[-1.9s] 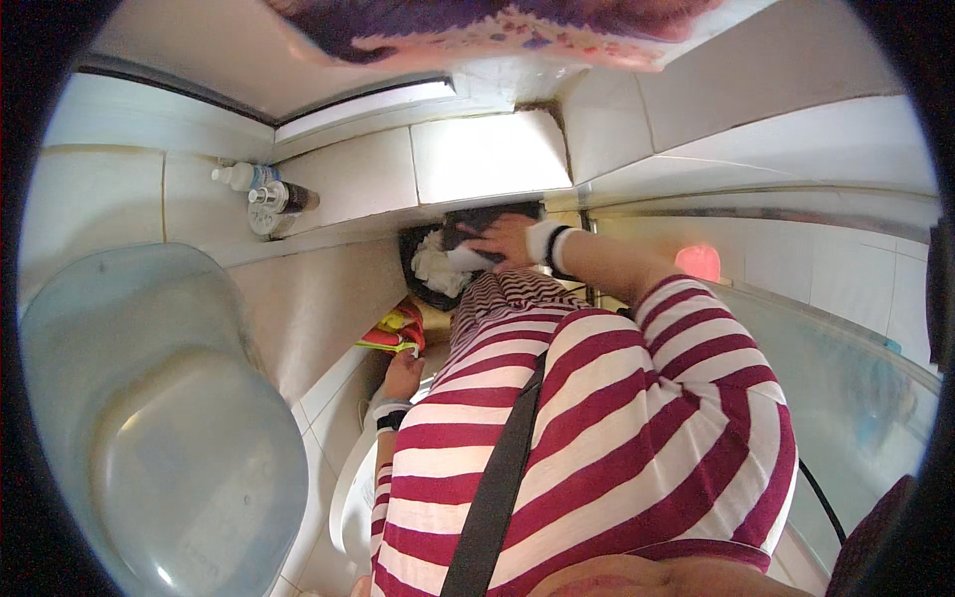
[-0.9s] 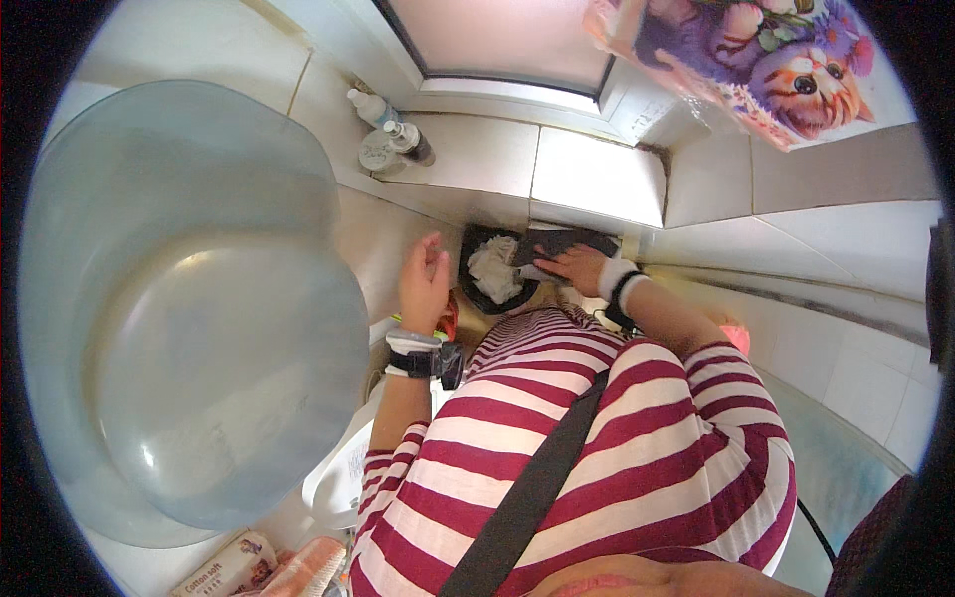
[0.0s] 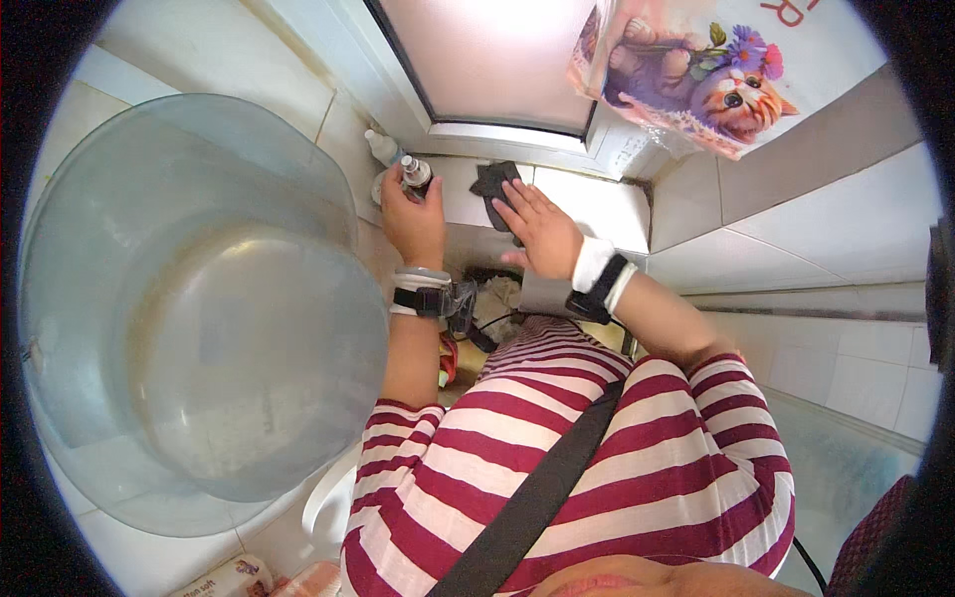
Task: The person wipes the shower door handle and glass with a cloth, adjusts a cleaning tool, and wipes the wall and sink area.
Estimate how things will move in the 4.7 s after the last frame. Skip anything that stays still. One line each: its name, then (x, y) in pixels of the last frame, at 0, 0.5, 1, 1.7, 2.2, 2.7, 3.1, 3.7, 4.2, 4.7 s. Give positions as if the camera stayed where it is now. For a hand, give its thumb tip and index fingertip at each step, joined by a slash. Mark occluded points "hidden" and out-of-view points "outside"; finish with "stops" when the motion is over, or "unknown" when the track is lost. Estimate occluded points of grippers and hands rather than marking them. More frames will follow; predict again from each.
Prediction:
dark grey cloth: (497, 191) (494, 176) (493, 170) (508, 146) (508, 136) (508, 127) (503, 132) (495, 139) (575, 149) (566, 146)
dark perfume bottle with silver top: (415, 178) (466, 272) (416, 423) (406, 504) (452, 523) (472, 510) (467, 516) (456, 514) (461, 509) (473, 513)
left hand: (437, 178)/(397, 163) (472, 274)/(432, 216) (396, 434)/(400, 378) (389, 518)/(387, 478) (459, 513)/(431, 522) (478, 501)/(459, 506) (473, 505)/(453, 510) (465, 503)/(444, 508) (463, 500)/(444, 512) (474, 502)/(458, 513)
right hand: (506, 254)/(502, 198) (499, 228)/(496, 176) (500, 213)/(495, 165) (517, 185)/(507, 146) unknown

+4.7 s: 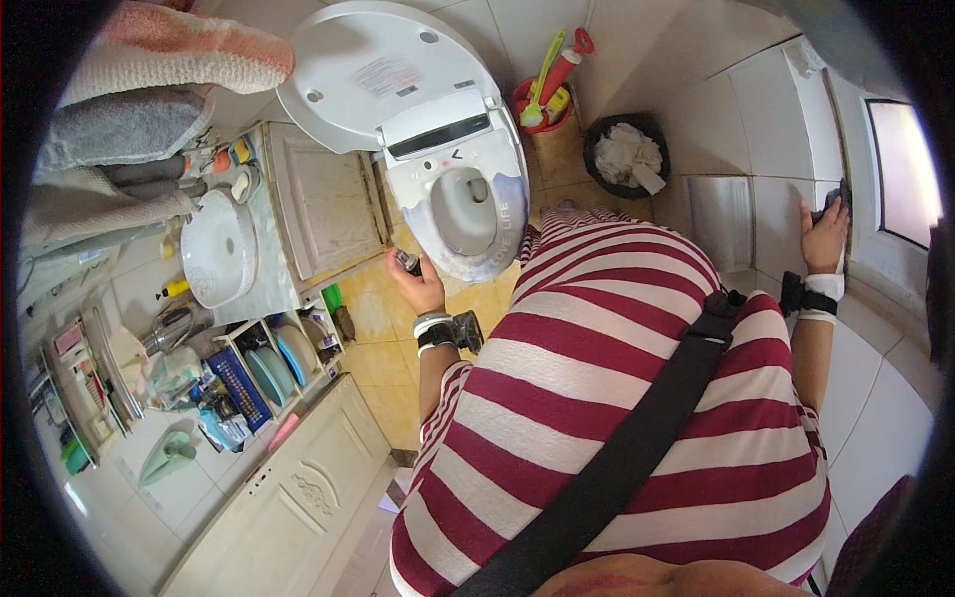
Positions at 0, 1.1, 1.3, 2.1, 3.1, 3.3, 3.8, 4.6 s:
dark grey cloth: (836, 200) (840, 209) (847, 247) (856, 255) (851, 110) (849, 109) hidden hidden
dark perfume bottle with silver top: (409, 263) (384, 229) (382, 220) (571, 124) (682, 95) (600, 106) (528, 147) (555, 151)
small white spray bottle with blue label: (824, 46) (824, 46) (824, 46) (824, 46) (824, 46) (824, 46) (824, 46) (846, 94)
left hand: (421, 254)/(394, 246) (400, 228)/(362, 216) (399, 216)/(360, 207) (578, 142)/(572, 86) (699, 120)/(689, 60) (615, 125)/(599, 70) (546, 166)/(516, 111) (568, 168)/(550, 111)
right hand: (804, 200)/(840, 196) (798, 191)/(841, 202) (797, 217)/(840, 239) (787, 224)/(834, 236) (771, 115)/(809, 101) (771, 99)/(813, 95) (803, 65)/(827, 66) (838, 93)/(861, 86)

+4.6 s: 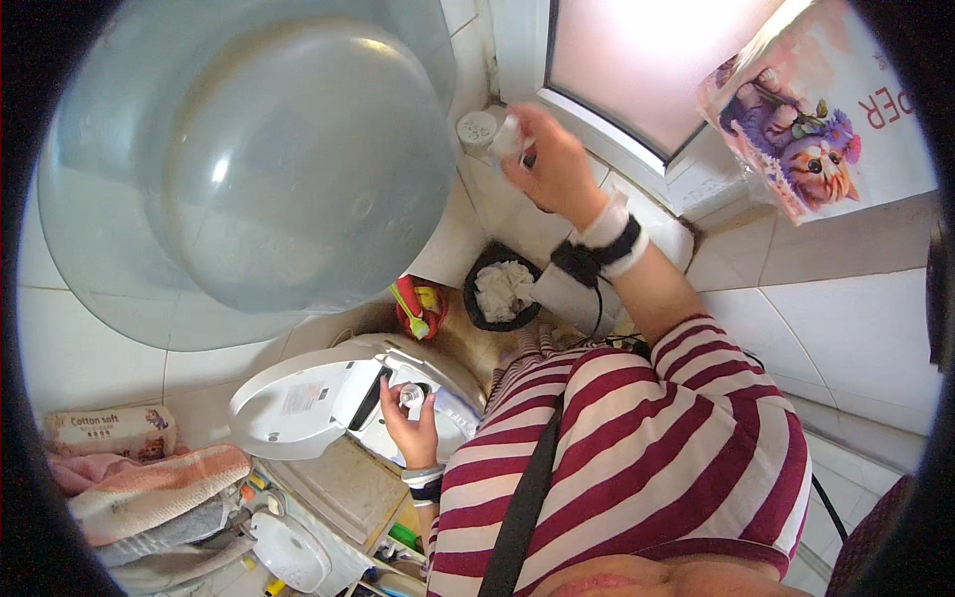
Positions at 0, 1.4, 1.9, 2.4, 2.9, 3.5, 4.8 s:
dark grey cloth: hidden (574, 170) (574, 170) (574, 170) (574, 170) (554, 152) (493, 121)
dark perfume bottle with silver top: (412, 397) (420, 429) (424, 411) (430, 410) (434, 414) (430, 407) (434, 418)
small white spray bottle with blue label: (510, 140) (386, 414) (390, 387) (395, 385) (400, 390) (398, 386) (403, 398)
clear jar with white perforated lid: (477, 133) (518, 183) (615, 280) (646, 318) (610, 200) (634, 204) (634, 204)
left hand: (428, 397)/(389, 378) (439, 431)/(417, 418) (444, 417)/(423, 397) (450, 416)/(428, 396) (450, 421)/(429, 402) (449, 416)/(428, 395) (453, 424)/(433, 403)
right hand: (502, 157)/(507, 118) (525, 198)/(522, 149) (672, 292)/(592, 162) (731, 336)/(631, 192) (606, 228)/(625, 161) (530, 196)/(539, 154) (490, 138)/(492, 118)

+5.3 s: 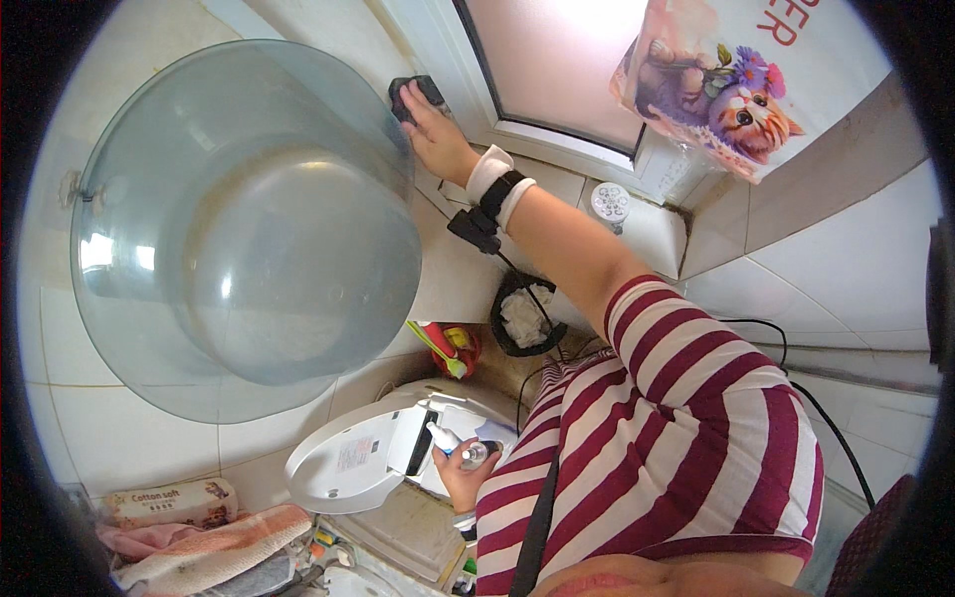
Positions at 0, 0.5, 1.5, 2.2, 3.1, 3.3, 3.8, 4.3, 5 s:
dark grey cloth: (413, 96) (431, 139) (459, 150) (422, 146) (455, 147) (451, 151) (453, 163) (486, 179) (481, 182)
right hand: (411, 127)/(414, 93) (428, 159)/(436, 130) (456, 166)/(463, 151) (419, 130)/(405, 137) (450, 170)/(456, 152) (459, 177)/(457, 162) (451, 192)/(452, 166) (479, 211)/(509, 174) (491, 208)/(495, 171)

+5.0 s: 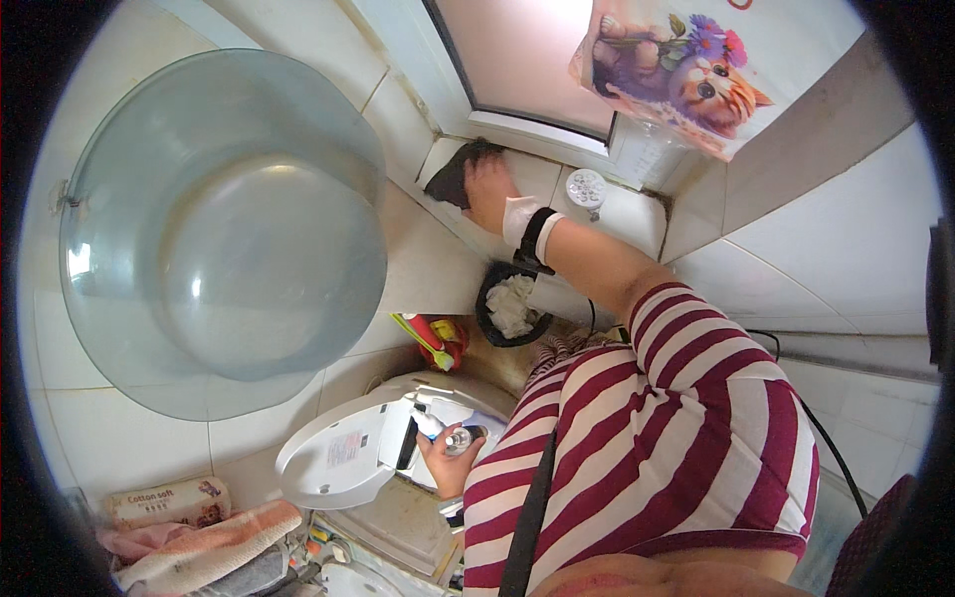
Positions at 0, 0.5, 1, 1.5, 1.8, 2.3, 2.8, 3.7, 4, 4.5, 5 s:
dark grey cloth: (458, 172) (429, 175) (432, 171) (455, 174) (501, 187) (520, 212) (619, 207) (590, 194) (504, 165) (621, 193) (583, 198)
dark perfume bottle with silver top: (461, 440) (465, 441) (464, 438) (458, 439) (457, 436) (457, 431) (453, 433) (442, 442) (443, 438) (439, 433) (438, 427)
small white spray bottle with blue label: (428, 425) (433, 426) (431, 423) (427, 421) (426, 420) (429, 410) (424, 412) (415, 424) (416, 417) (414, 412) (413, 404)
left hand: (481, 442)/(456, 427) (483, 444)/(460, 427) (483, 441)/(459, 426) (477, 441)/(454, 425) (477, 440)/(455, 423) (478, 436)/(457, 417) (474, 440)/(453, 419) (460, 446)/(439, 428) (463, 442)/(444, 424) (462, 439)/(444, 420) (458, 433)/(440, 412)
right hand: (470, 198)/(473, 160) (452, 203)/(429, 182) (451, 223)/(426, 181) (450, 215)/(473, 150) (494, 236)/(520, 168) (533, 245)/(525, 222) (614, 240)/(613, 225) (559, 207)/(602, 198) (492, 202)/(505, 166) (586, 212)/(626, 206) (565, 219)/(606, 185)

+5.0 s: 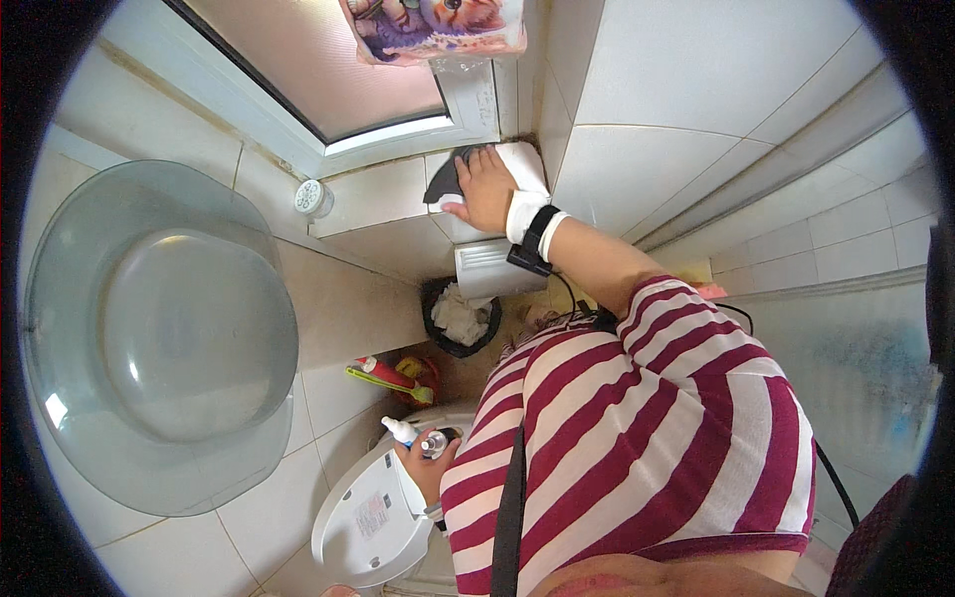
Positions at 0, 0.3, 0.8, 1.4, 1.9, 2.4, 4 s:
dark grey cloth: (452, 175) (500, 160) (392, 196) (368, 198) (440, 173) (435, 364) (466, 552)
dark perfume bottle with silver top: (434, 443) (437, 447) (452, 449) (511, 473) (550, 517) (572, 542) outside
small white spray bottle with blue label: (401, 433) (403, 437) (417, 442) (482, 488) (530, 539) (562, 566) outside
left hand: (456, 440)/(429, 429) (459, 443)/(433, 433) (473, 443)/(445, 438) (524, 460)/(501, 468) (555, 499)/(541, 514) (573, 529)/(562, 545) outside
right hand: (445, 200)/(467, 154) (477, 211)/(509, 171) (405, 229)/(393, 175) (387, 225)/(360, 176) (448, 203)/(445, 173) (429, 352)/(425, 352) (457, 558)/(458, 548)

